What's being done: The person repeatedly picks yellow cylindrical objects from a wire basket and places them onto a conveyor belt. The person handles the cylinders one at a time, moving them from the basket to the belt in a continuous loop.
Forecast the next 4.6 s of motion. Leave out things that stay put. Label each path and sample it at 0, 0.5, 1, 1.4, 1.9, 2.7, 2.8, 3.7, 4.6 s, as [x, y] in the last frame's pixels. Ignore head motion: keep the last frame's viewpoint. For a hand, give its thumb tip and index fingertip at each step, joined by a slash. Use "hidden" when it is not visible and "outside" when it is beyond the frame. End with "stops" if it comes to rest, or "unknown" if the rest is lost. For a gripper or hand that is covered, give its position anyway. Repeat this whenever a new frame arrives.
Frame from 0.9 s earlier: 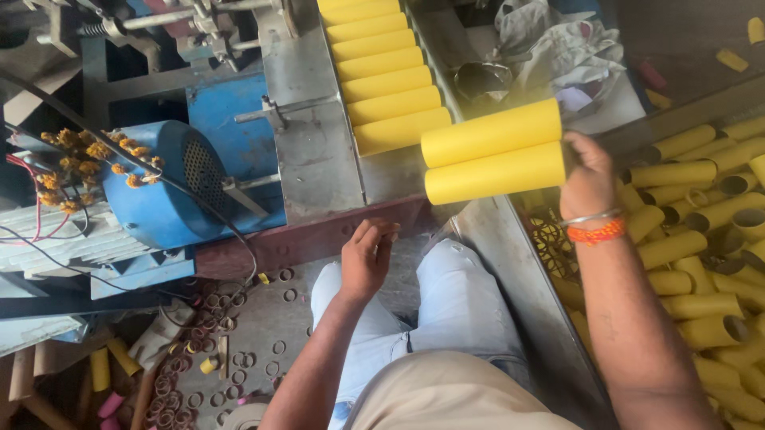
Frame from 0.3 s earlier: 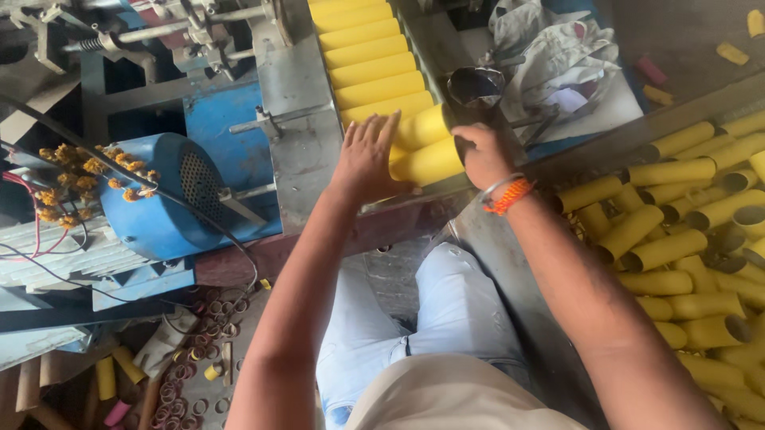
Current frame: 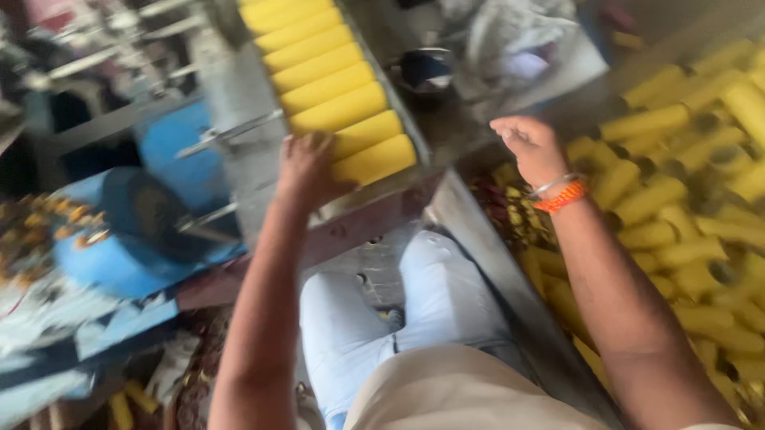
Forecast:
pair of yellow tubes: [365, 148] [337, 106] stops
pair of yellow tubes: hidden hidden hidden [526, 260] [560, 190] [362, 144] [366, 145] [335, 126] [335, 126]
left hand: [356, 188]/[330, 131] [520, 232]/[511, 207] [520, 235]/[511, 208] [518, 235]/[507, 210] [497, 265]/[511, 228] [374, 180]/[339, 121] [371, 184]/[339, 125] [510, 238]/[498, 207] [455, 233]/[433, 180]
right hand: [503, 131]/[493, 124] [507, 242]/[507, 233] [515, 232]/[513, 230] [528, 276]/[519, 270] [597, 170]/[589, 155] [421, 130]/[421, 117] [471, 142]/[471, 126] [488, 279]/[480, 275] [599, 125]/[607, 98]

